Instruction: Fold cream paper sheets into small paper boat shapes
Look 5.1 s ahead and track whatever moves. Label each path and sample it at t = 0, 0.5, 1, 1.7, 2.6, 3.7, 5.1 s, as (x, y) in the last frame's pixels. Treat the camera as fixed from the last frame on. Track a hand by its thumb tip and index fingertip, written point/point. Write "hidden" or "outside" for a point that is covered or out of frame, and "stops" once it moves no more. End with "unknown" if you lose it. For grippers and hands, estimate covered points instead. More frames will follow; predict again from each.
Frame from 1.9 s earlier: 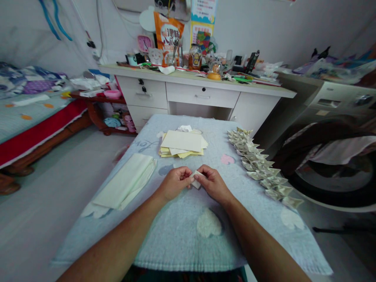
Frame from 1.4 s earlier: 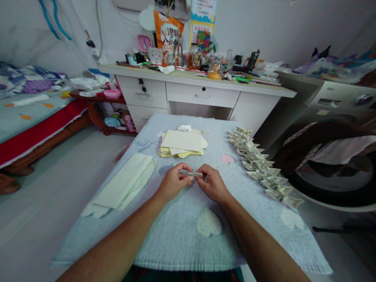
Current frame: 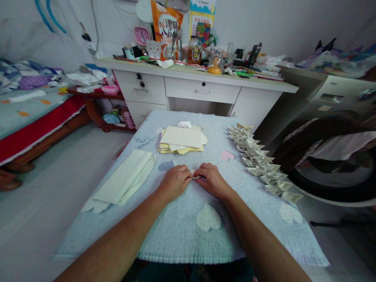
left hand: (191, 178)/(192, 181) (190, 179)/(191, 183) (190, 178)/(190, 180) (189, 174)/(188, 178) (189, 175)/(186, 178) (184, 175)/(185, 172) (191, 175)/(196, 172)
right hand: (197, 179)/(194, 178) (197, 179)/(194, 180) (198, 177)/(197, 177) (199, 173)/(199, 175) (195, 173)/(200, 175) (195, 174)/(199, 174) (201, 171)/(202, 173)

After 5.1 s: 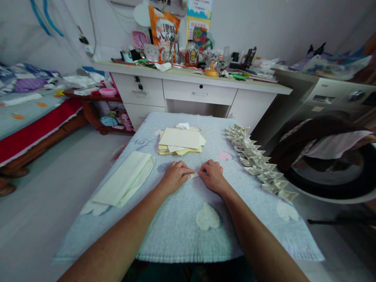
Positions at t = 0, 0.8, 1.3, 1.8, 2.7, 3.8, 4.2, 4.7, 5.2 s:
small folded cream paper: (194, 175) (194, 175) (194, 175) (194, 175) (193, 174) (192, 175) (190, 172) (191, 167) (190, 167)
left hand: (189, 175)/(195, 173) (189, 175)/(195, 172) (189, 175)/(195, 172) (190, 175)/(195, 172) (188, 176)/(194, 172) (189, 178)/(194, 173) (190, 175)/(194, 171) (186, 169)/(191, 166) (191, 171)/(190, 167)
right hand: (200, 172)/(201, 174) (200, 172)/(200, 175) (200, 172)/(200, 175) (200, 172)/(200, 173) (192, 173)/(198, 167) (196, 176)/(197, 172) (194, 172)/(196, 171) (194, 170)/(195, 166) (194, 171)/(196, 173)

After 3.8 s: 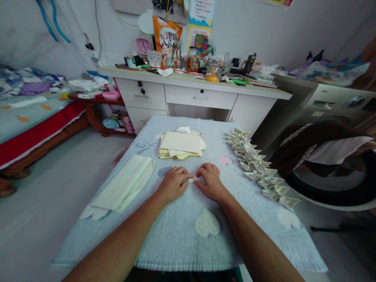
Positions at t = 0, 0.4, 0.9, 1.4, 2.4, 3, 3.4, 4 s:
small folded cream paper: (193, 179) (191, 177) (192, 171) (190, 172) (194, 184) (193, 176) stops
left hand: (189, 182)/(195, 177) (191, 180)/(194, 176) (186, 174)/(191, 171) (191, 175)/(191, 172) (194, 182)/(189, 187) (191, 175)/(191, 174) (191, 177)/(190, 175) (193, 180)/(191, 174)

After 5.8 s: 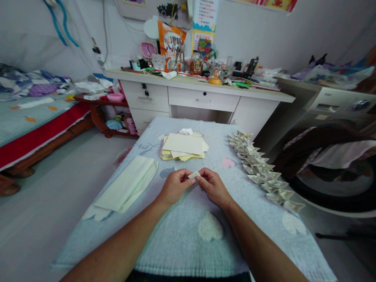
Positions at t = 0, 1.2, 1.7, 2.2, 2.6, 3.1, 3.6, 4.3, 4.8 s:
small folded cream paper: (194, 175) (194, 178) (195, 182) (194, 180) (195, 180) (195, 184) stops
left hand: (196, 180)/(195, 180) (197, 182)/(193, 184) (198, 182)/(195, 182) (193, 179)/(194, 177) (191, 184)/(195, 178) (194, 187)/(196, 185) stops
right hand: (196, 177)/(197, 181) (196, 178)/(197, 181) (197, 177)/(199, 182) (197, 182)/(198, 181) (200, 184)/(197, 179) (200, 185)/(195, 183) (201, 185)/(198, 185) (199, 183)/(197, 185) (198, 186)/(196, 185)

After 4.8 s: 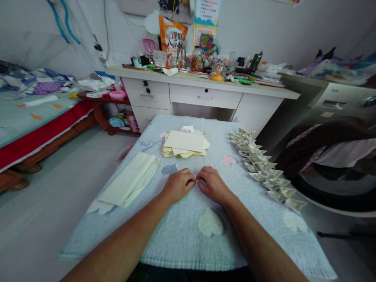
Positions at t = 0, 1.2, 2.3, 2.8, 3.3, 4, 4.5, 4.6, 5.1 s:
small folded cream paper: (196, 181) (196, 181) (196, 180) (196, 180) (196, 180) (196, 175) stops
left hand: (194, 182)/(195, 184) (193, 180)/(192, 181) (193, 178)/(190, 180) (193, 179)/(190, 178) (194, 180)/(192, 179) (198, 178)/(199, 178) (195, 174)/(195, 179) (195, 173)/(194, 179) (197, 176)/(196, 175)
right hand: (199, 183)/(197, 182) (200, 178)/(198, 180) (199, 177)/(200, 178) (199, 177)/(199, 175) (200, 180)/(197, 176) (199, 176)/(199, 176) stops

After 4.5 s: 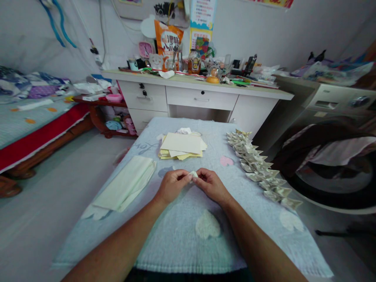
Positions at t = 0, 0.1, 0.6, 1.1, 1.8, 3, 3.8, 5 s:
small folded cream paper: (193, 175) (192, 175) (192, 178) (190, 179) (190, 182) (195, 179) (194, 179) (190, 186)
left hand: (192, 176)/(192, 181) (191, 175)/(191, 181) (193, 178)/(193, 177) (192, 176)/(190, 176) (191, 180)/(190, 179) (193, 180)/(191, 179) (189, 180)/(191, 181) (188, 187)/(190, 187)
right hand: (192, 178)/(194, 181) (193, 178)/(194, 181) (194, 178)/(196, 184) (192, 181)/(194, 186) (191, 181)/(194, 185) (191, 183)/(195, 187) (199, 182)/(195, 180) (193, 187)/(191, 189)

